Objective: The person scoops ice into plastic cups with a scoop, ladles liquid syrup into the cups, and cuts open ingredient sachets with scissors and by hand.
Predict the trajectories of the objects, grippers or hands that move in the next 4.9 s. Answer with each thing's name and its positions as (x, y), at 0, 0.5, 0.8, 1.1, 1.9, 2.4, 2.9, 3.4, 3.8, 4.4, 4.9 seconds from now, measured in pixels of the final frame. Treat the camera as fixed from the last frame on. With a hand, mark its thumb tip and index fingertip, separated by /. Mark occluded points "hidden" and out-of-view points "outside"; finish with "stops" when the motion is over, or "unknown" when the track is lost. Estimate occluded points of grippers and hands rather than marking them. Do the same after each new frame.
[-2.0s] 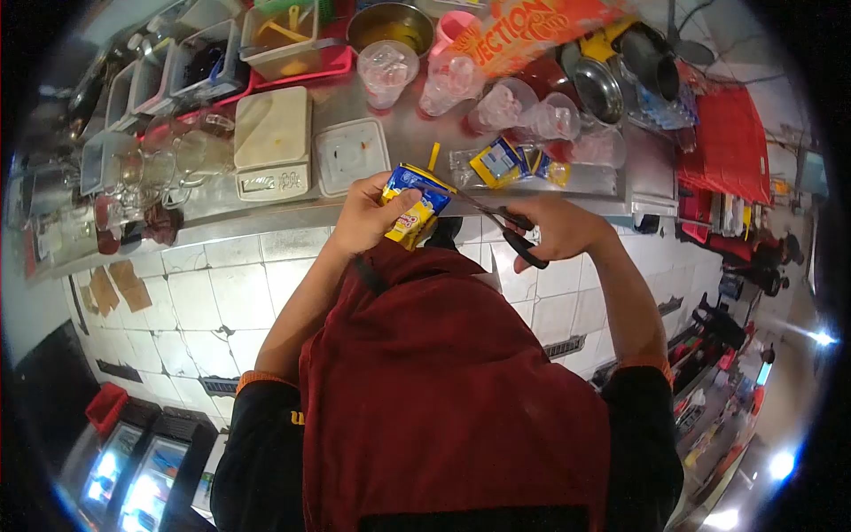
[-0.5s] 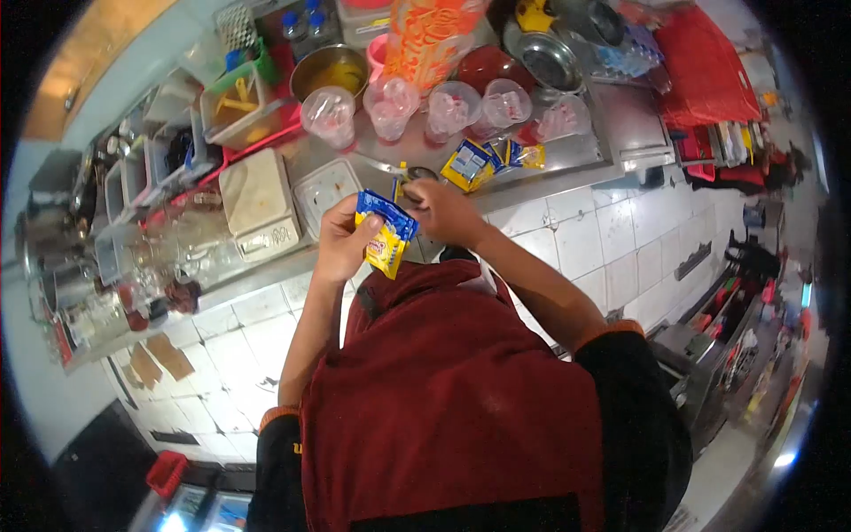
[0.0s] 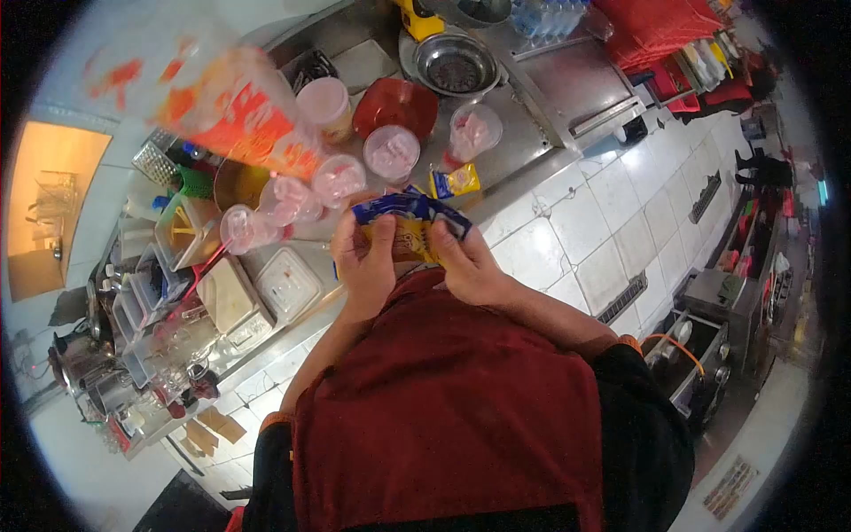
yellow and blue sachet: (388, 226) (400, 170) (387, 170) (382, 154) (389, 150) (386, 152) (385, 155) (407, 145) (379, 167) (384, 152) (377, 150)
yellow and blue sachet: (439, 223) (500, 135) (497, 137) (494, 133) (491, 126) (489, 126) (491, 141) (489, 131) (487, 127) (499, 127) (495, 141)
left hand: (382, 212)/(376, 195) (409, 170)/(386, 145) (389, 175)/(375, 149) (376, 162)/(370, 150) (379, 132)/(372, 154) (387, 147)/(374, 148) (401, 155)/(396, 165) (413, 150)/(413, 156) (381, 161)/(374, 188) (383, 140)/(376, 172) (380, 151)/(380, 169)
right hand: (427, 228)/(404, 225) (491, 129)/(480, 143) (486, 134)/(474, 144) (494, 140)/(478, 136) (477, 127)/(495, 134) (488, 127)/(489, 128) (483, 132)/(471, 138) (491, 137)/(490, 137) (487, 132)/(496, 136) (486, 120)/(503, 128) (484, 124)/(469, 137)

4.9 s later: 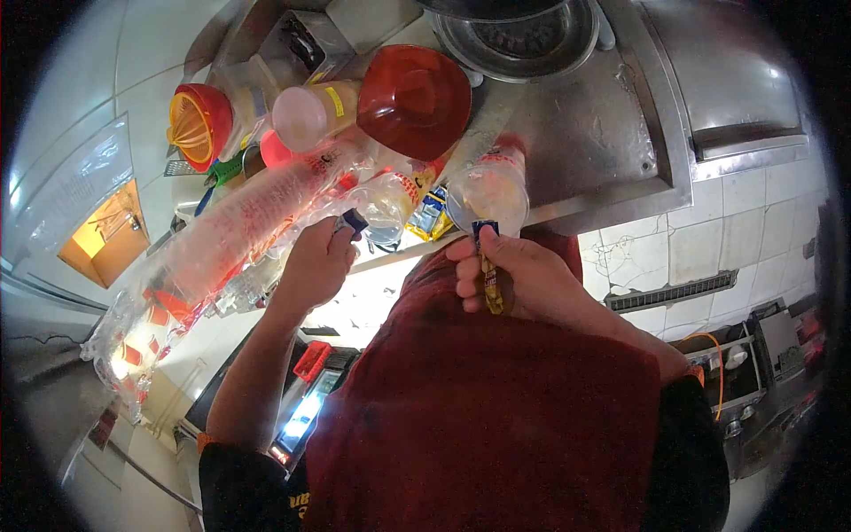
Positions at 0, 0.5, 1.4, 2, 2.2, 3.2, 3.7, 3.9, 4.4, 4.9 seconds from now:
yellow and blue sachet: (350, 226) (363, 222) (362, 224) (368, 225) (355, 217) (559, 392) (812, 186) hidden hidden hidden
yellow and blue sachet: (488, 266) (488, 230) (483, 233) (488, 228) (483, 233) (575, 390) (814, 190) hidden hidden hidden
yellow and blue sachet: (428, 215) (428, 215) (428, 215) (428, 215) (428, 215) (428, 215) (428, 215) (428, 215) (418, 214) (456, 191)
left hand: (349, 235)/(353, 254) (358, 218)/(354, 238) (359, 235)/(352, 230) (365, 227)/(357, 236) (358, 239)/(349, 230) (547, 368)/(577, 334) (663, 298)/(663, 279) (559, 316)/(566, 301) (410, 251)/(388, 237) (435, 232)/(410, 206)
right hand: (489, 221)/(453, 247) (485, 225)/(502, 253) (484, 227)/(489, 251) (489, 221)/(504, 250) (485, 237)/(495, 258) (546, 437)/(577, 426) unknown

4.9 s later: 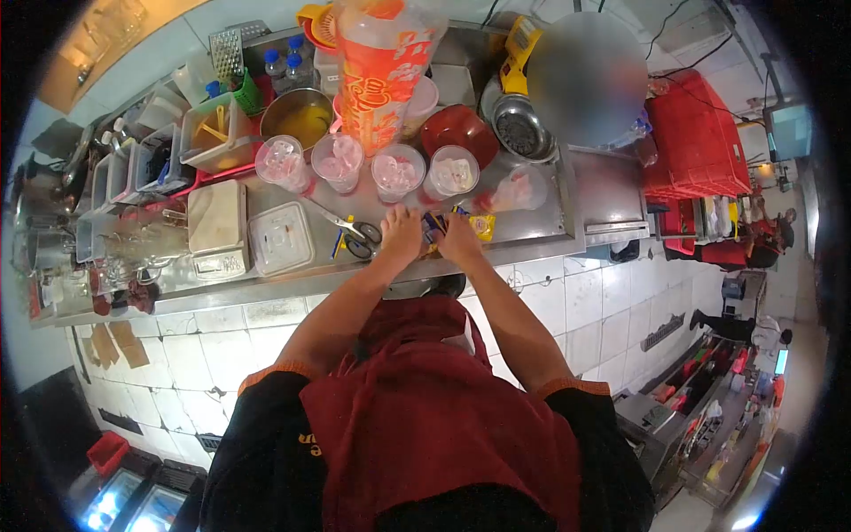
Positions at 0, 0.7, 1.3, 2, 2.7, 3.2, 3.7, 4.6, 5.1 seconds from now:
yellow and blue sachet: (429, 229) (431, 230) (409, 256) (350, 295) (299, 349) (290, 363) (323, 347) (309, 292) (313, 276)
yellow and blue sachet: (439, 227) (437, 229) (415, 254) (344, 313) (310, 398) (288, 424) (303, 368) (297, 296) (302, 280)
left hand: (422, 244)/(412, 214) (424, 251)/(422, 219) (403, 252)/(405, 243) (329, 286)/(326, 275) (281, 362)/(269, 345) (254, 425)/(224, 407) (279, 378)/(277, 342) (289, 284)/(295, 276) (291, 272)/(298, 266)
right hand: (437, 233)/(450, 219) (432, 232)/(444, 221) (407, 253)/(410, 235) (344, 294)/(358, 279) (315, 350)/(338, 319) (306, 400)/(319, 379) (326, 368)/(334, 353) (349, 244)/(356, 232) (359, 254)/(357, 242)

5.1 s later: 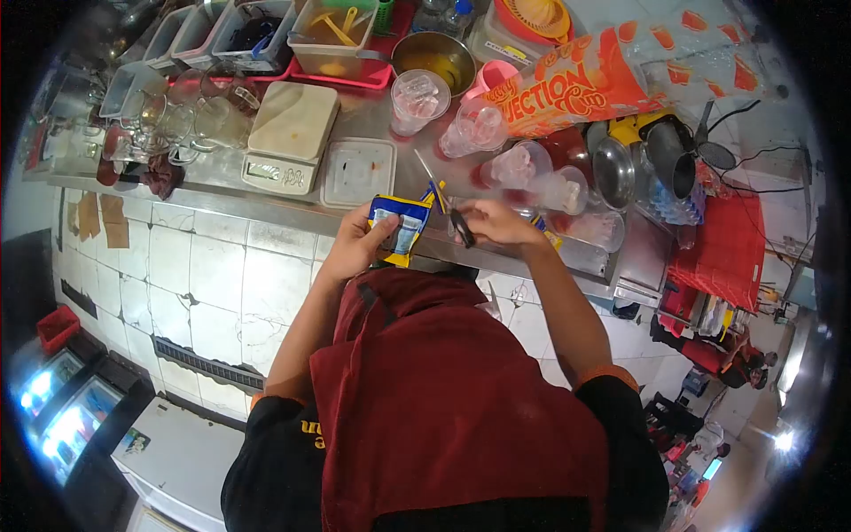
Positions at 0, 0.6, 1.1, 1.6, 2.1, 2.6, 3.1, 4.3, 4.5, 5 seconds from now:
black-handled scissors: (448, 207) (506, 270) (514, 274) (512, 272) (513, 271) (483, 243) (474, 202) (474, 202) (474, 202) hidden
yellow and blue sachet: (396, 229) (438, 245) (451, 254) (450, 260) (445, 255) (437, 249) (461, 237) (492, 147) (482, 136) (474, 117)
yellow and blue sachet: (402, 233) (443, 248) (456, 258) (455, 263) (450, 259) (442, 252) (466, 242) (541, 197) (541, 194) (548, 187)
left hand: (394, 219)/(401, 216) (437, 229)/(446, 228) (448, 238)/(460, 238) (447, 242)/(459, 244) (443, 235)/(456, 241) (441, 232)/(445, 243) (466, 205)/(475, 209) (490, 143)/(490, 137) (483, 132)/(484, 126) (461, 119)/(477, 97)
right hand: (460, 228)/(454, 214) (513, 323)/(507, 260) (515, 306)/(512, 269) (514, 313)/(514, 271) (511, 314)/(507, 266) (483, 279)/(483, 250) (464, 230)/(460, 203) (540, 198)/(530, 194) (540, 194)/(530, 189) (544, 179)/(540, 180)

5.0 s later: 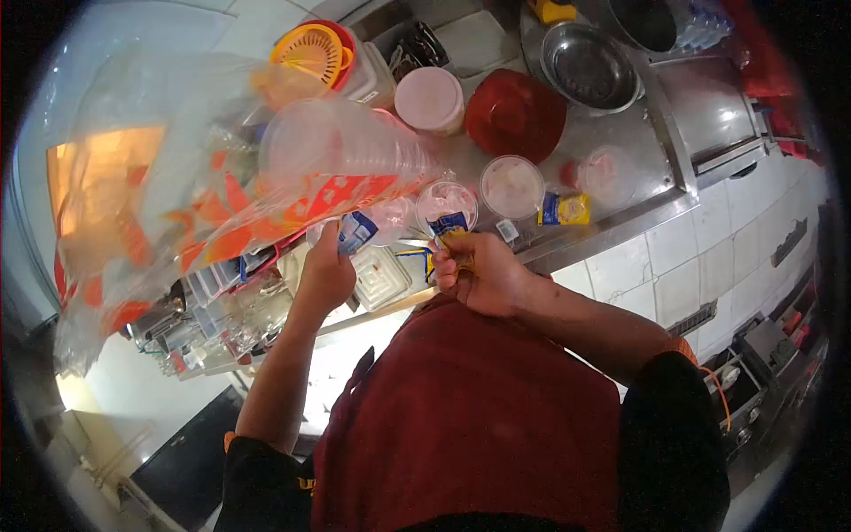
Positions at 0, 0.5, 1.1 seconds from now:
yellow and blue sachet: (354, 235) (373, 231) hidden
left hand: (343, 254)/(342, 216) (364, 241)/(357, 225) (359, 232)/(350, 231)

